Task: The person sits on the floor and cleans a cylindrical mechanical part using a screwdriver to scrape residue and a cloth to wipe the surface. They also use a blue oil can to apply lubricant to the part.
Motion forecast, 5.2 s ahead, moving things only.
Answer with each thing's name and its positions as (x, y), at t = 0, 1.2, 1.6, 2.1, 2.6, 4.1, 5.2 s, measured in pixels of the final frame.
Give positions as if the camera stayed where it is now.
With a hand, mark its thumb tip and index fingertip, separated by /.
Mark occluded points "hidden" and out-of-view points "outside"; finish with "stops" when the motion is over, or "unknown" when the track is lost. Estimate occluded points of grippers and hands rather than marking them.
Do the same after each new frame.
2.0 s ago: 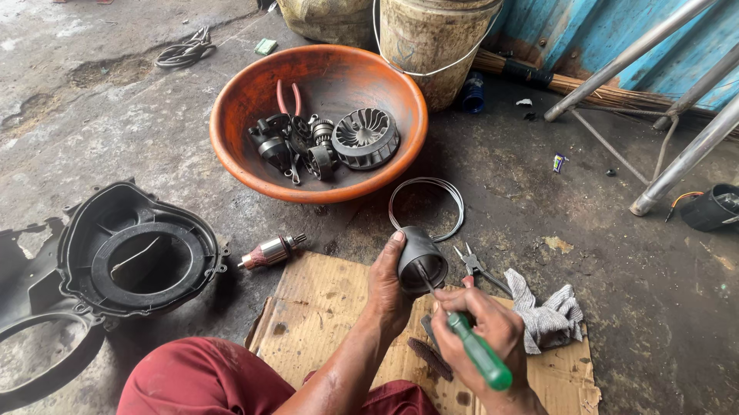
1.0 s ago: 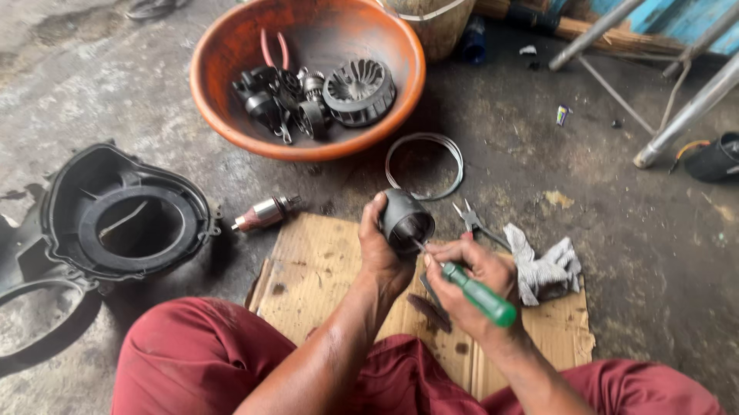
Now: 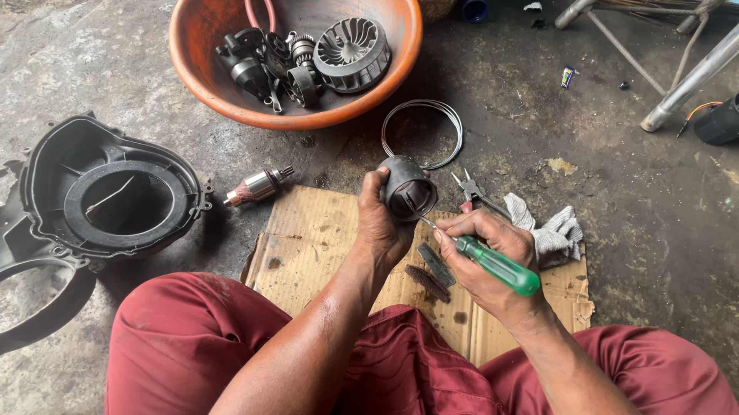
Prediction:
green-handled screwdriver: (476, 251) (458, 250) (456, 231) (454, 231) (468, 231) (500, 226) (457, 234)
left hand: (380, 169)/(406, 164) (385, 159)/(406, 165) (385, 159)/(406, 167) (394, 161)/(398, 164) (390, 151)/(400, 159) (384, 159)/(392, 151) (385, 155)/(402, 157)
right hand: (444, 237)/(454, 237) (429, 240)/(435, 241) (433, 234)/(440, 231) (435, 231)/(440, 230) (459, 231)/(455, 229) (453, 218)/(461, 222) (432, 224)/(432, 227)

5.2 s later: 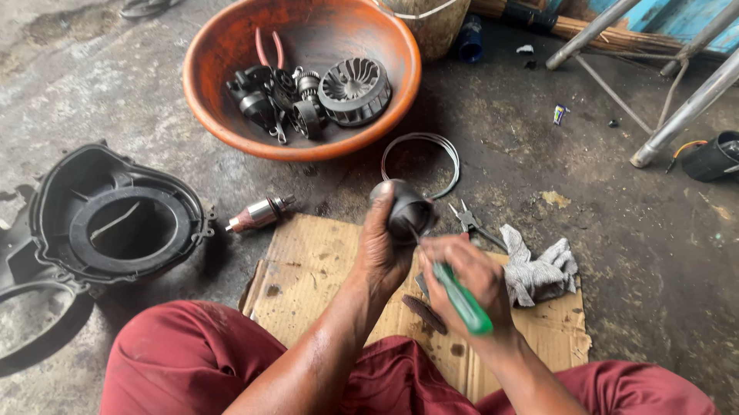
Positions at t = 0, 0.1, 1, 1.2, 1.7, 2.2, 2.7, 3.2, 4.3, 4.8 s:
dark metal cylindrical housing: (408, 212) (416, 214) (426, 220) (420, 220) (427, 224) (380, 204) (392, 211) (444, 230) (419, 209) (436, 239)
green-handled screwdriver: (449, 282) (451, 273) (443, 276) (444, 293) (443, 290) (361, 254) stops
grey cloth rag: (538, 270) (538, 270) (538, 270) (538, 270) (538, 270) (538, 270) (523, 246) (558, 249) (550, 213) (516, 251)
left hand: (385, 187)/(401, 188) (388, 186)/(406, 188) (420, 193)/(418, 205) (411, 194)/(401, 200) (423, 198)/(398, 198) (351, 178)/(362, 178) (361, 180)/(379, 178) (427, 191)/(448, 201) (402, 189)/(405, 190) (434, 206)/(428, 213)
right hand: (429, 255)/(430, 258) (430, 255)/(433, 262) (445, 265)/(431, 258) (431, 266)/(427, 260) (433, 271)/(428, 272) (467, 281)/(480, 276) (555, 223)/(552, 231) (476, 235)/(475, 205) (577, 212)/(554, 200) (451, 275)/(442, 269)

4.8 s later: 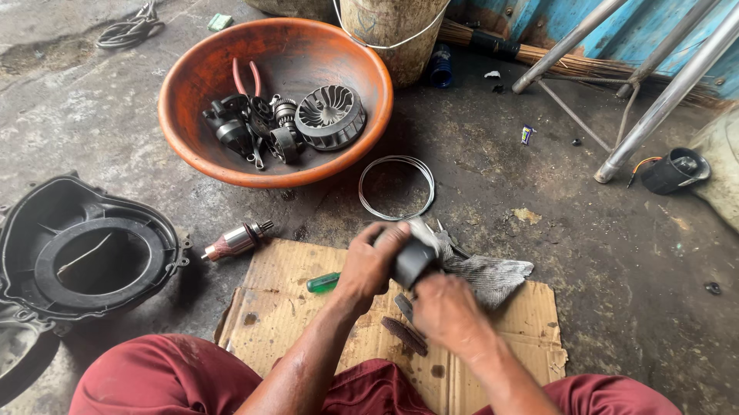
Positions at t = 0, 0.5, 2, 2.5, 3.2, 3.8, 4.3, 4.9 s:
dark metal cylindrical housing: (411, 259) (375, 230) (397, 248) (419, 274) (409, 260) (396, 243) (411, 258) (410, 279)
grey cloth rag: (479, 272) (467, 248) (483, 257) (436, 251) (450, 269) (471, 260) (458, 260) (436, 291)
left hand: (407, 228)/(403, 234) (352, 199)/(364, 208) (357, 216)/(398, 243) (407, 233)/(421, 254) (389, 222)/(407, 254) (368, 212)/(395, 243) (389, 221)/(402, 241) (402, 232)/(404, 259)
right hand: (429, 294)/(420, 289) (515, 233)/(494, 244) (519, 222)/(490, 224) (443, 265)/(444, 249) (448, 278)/(434, 265) (495, 244)/(478, 230) (513, 259)/(483, 232) (431, 283)/(433, 262)

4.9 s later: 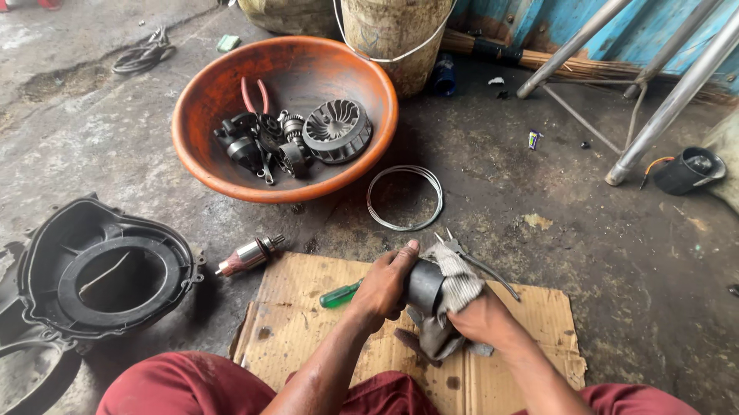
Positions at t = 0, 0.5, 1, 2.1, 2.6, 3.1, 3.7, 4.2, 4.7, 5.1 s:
dark metal cylindrical housing: (424, 286) (421, 291) (428, 272) (426, 289) (449, 300) (461, 291) (435, 278) (432, 265) (388, 234) (419, 256)
grey cloth rag: (450, 297) (455, 302) (457, 296) (450, 306) (456, 327) (457, 326) (458, 311) (442, 317) (463, 284) (448, 304)
left hand: (414, 239)/(417, 266) (414, 244)/(427, 287) (413, 239)/(435, 268) (414, 244)/(430, 274) (446, 256)/(417, 256) (451, 252)/(426, 246) (419, 242)/(437, 278) (414, 233)/(408, 243) (350, 215)/(378, 228) (392, 227)/(406, 243)
right hand: (445, 290)/(446, 269) (448, 298)/(438, 274) (462, 272)/(452, 259) (449, 282)/(439, 258) (463, 280)/(456, 265) (454, 282)/(458, 259) (459, 277)/(460, 245) (448, 280)/(436, 268) (502, 254)/(481, 244) (455, 280)/(445, 261)

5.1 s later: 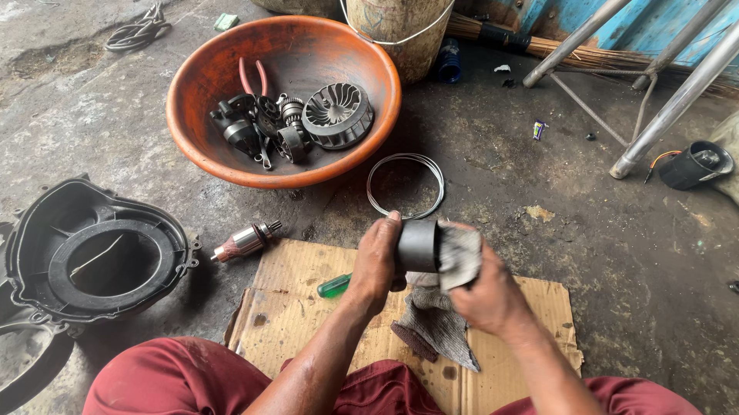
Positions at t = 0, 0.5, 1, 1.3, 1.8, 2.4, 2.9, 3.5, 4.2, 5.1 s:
dark metal cylindrical housing: (417, 246) (414, 238) (428, 253) (460, 258) (424, 254) (432, 255) (428, 270) (421, 277) (428, 266) (422, 288)
grey cloth rag: (445, 294) (435, 294) (448, 308) (481, 298) (451, 296) (439, 313) (432, 323) (435, 324) (435, 324) (448, 333)
left hand: (390, 215)/(404, 231) (387, 216)/(396, 226) (422, 240)/(409, 217) (457, 274)/(441, 227) (395, 219)/(421, 237) (411, 220)/(417, 239) (413, 230)/(419, 245) (421, 232)/(429, 277) (418, 240)/(424, 245) (427, 248)/(433, 302)
right hand: (452, 271)/(443, 251) (447, 281)/(445, 283) (461, 263)/(437, 259) (500, 246)/(473, 245) (483, 250)/(465, 241) (449, 262)/(443, 251) (449, 283)/(436, 266) (454, 273)/(445, 251) (443, 268)/(443, 259) (451, 279)/(457, 257)

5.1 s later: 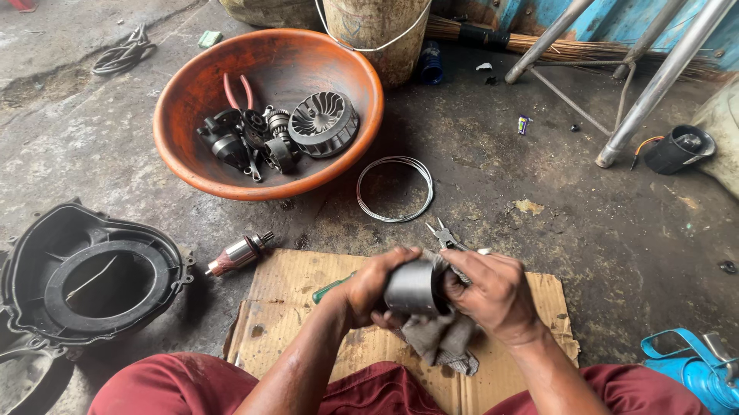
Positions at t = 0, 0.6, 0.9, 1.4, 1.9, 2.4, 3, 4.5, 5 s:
dark metal cylindrical housing: (413, 287) (397, 253) (386, 249) (390, 245) (404, 246) (376, 234) (375, 238) (397, 254) (390, 257)
grey cloth rag: (441, 330) (473, 266) (447, 289) (448, 288) (452, 284) (435, 244) stops
grey folded sandpaper strip: hidden hidden hidden hidden (419, 317) (423, 323) (419, 292) (446, 259) (431, 277)
left hand: (415, 247)/(425, 300) (371, 219)/(414, 249) (357, 216)/(404, 242) (360, 214)/(394, 228) (381, 225)/(401, 225) (341, 214)/(369, 213) (335, 214)/(375, 202) (368, 235)/(391, 222) (364, 236)/(388, 227)
right hand: (440, 276)/(446, 254) (530, 223)/(500, 211) (498, 237)/(474, 238) (485, 233)/(493, 235) (465, 261)/(443, 249) (418, 317)/(425, 315) (421, 296)/(428, 294) (439, 253)/(437, 248) (424, 277)/(425, 277)

